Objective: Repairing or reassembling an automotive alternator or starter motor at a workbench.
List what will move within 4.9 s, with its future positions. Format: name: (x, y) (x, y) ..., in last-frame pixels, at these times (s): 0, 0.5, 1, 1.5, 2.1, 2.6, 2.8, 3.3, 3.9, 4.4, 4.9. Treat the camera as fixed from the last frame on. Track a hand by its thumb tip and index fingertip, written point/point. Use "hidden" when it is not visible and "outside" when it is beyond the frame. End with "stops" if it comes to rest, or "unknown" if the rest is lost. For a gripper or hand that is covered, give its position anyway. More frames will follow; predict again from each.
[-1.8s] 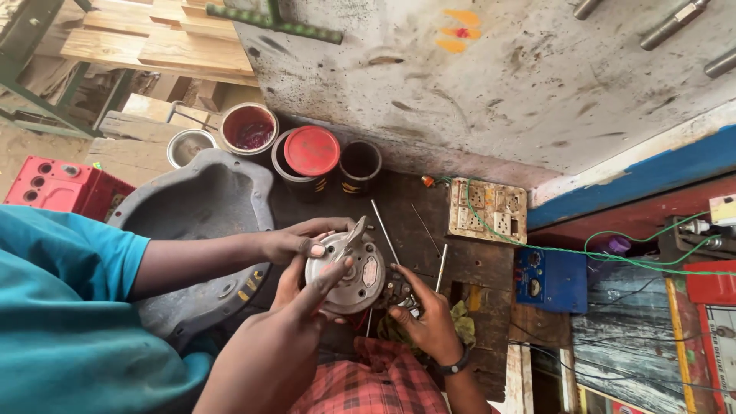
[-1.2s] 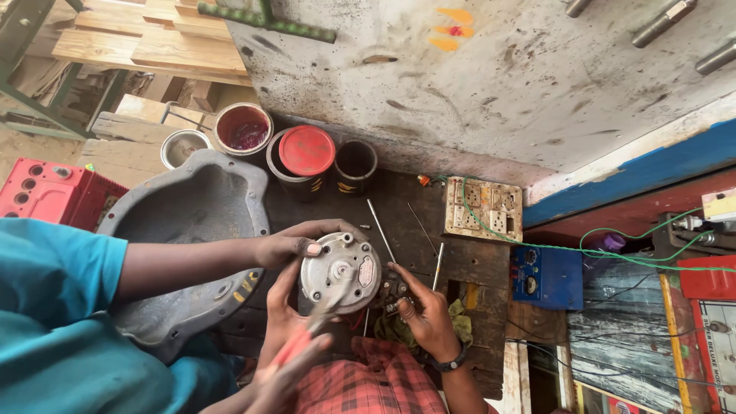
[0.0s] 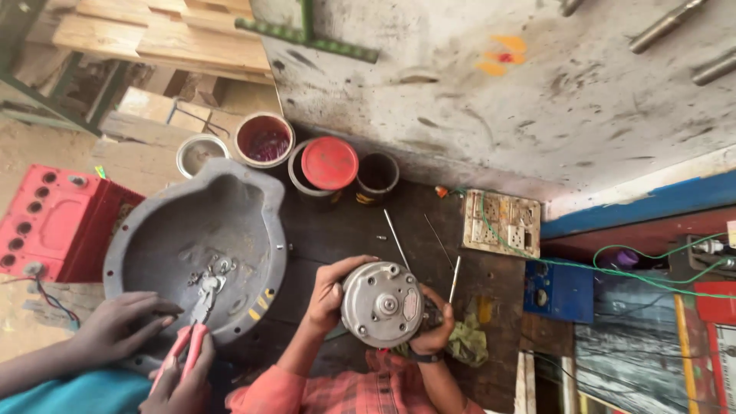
grey metal starter motor: (384, 305) (376, 309) (379, 291) (383, 297) (379, 295) (369, 294) (369, 294) (369, 286) (372, 277) (370, 294) (372, 295)
left hand: (335, 285)/(371, 256) (322, 307)/(351, 265) (323, 303)/(341, 262) (323, 299)/(342, 263) (323, 296)/(340, 261) (356, 302)/(361, 252) (350, 304)/(361, 253) (368, 334)/(361, 278) (367, 316)/(362, 281) (344, 303)/(346, 255) (349, 303)/(363, 252)
right hand: (451, 301)/(416, 282) (439, 279)/(400, 275) (441, 261)/(409, 262) (449, 273)/(417, 268) (461, 279)/(426, 265) (409, 320)/(403, 294) (373, 313)/(370, 287) (400, 304)/(402, 298) (413, 303)/(414, 294) (433, 273)/(402, 269) (439, 266)/(406, 273)

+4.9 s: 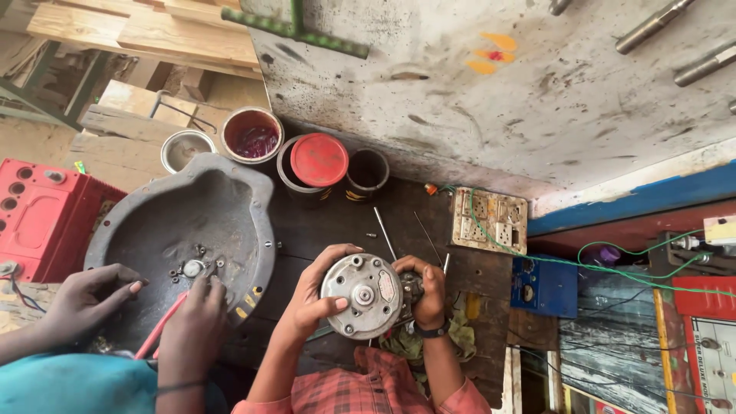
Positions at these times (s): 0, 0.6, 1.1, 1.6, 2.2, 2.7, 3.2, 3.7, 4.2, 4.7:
grey metal starter motor: (363, 296) (366, 286) (351, 281) (314, 269) (372, 312) stops
left hand: (341, 304)/(356, 253) (344, 296)/(353, 254) (335, 284)/(329, 257) (265, 289)/(279, 256) outside/(337, 413) outside/(391, 411) (377, 303)/(377, 310) (395, 346)/(396, 344) (381, 366)/(383, 354) (384, 363)/(382, 351)
right hand: (431, 267)/(397, 274) (430, 273)/(397, 271) (438, 277)/(397, 266) (467, 281)/(421, 280) (454, 348)/(436, 348) (430, 349)/(426, 340) (413, 364)/(423, 312) (411, 363)/(403, 302) (417, 356)/(404, 296) (417, 354)/(401, 296)

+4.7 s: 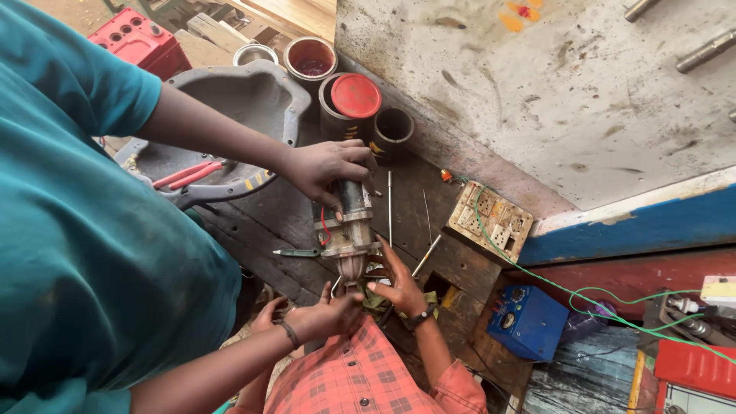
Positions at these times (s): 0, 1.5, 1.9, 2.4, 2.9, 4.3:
left hand: (339, 301)/(342, 289) (352, 307)/(357, 310) (280, 349)/(285, 337) (272, 322)/(260, 315) (372, 203)/(371, 197) (320, 244)/(320, 240)
right hand: (370, 288)/(378, 236) (416, 339)/(417, 324) (410, 314)/(410, 301) (401, 245)/(398, 232) (380, 259)/(376, 248) (371, 245)/(370, 236)

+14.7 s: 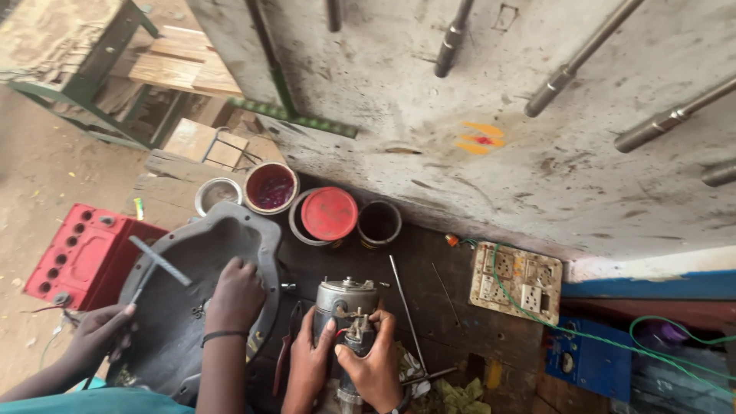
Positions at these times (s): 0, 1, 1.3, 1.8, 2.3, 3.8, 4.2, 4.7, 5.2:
grey metal starter motor: (347, 323) (356, 343) (352, 337) (338, 309) (345, 333) (343, 344) (340, 346) (333, 335) (332, 345)
left hand: (333, 322)/(324, 307) (128, 310)/(131, 329) (126, 314)/(130, 333) (131, 319)/(134, 335) (310, 309)/(336, 308) (292, 342)/(333, 295) (289, 351)/(330, 300) (287, 345)/(317, 300) (315, 393)/(290, 324)
right hand: (341, 347)/(370, 317) (347, 341)/(372, 317) (346, 349)/(378, 318) (352, 358)/(390, 311) (339, 375)/(385, 326) (368, 384)/(398, 336) (370, 384)/(393, 332) (394, 393)/(397, 322) (356, 357)/(357, 303)

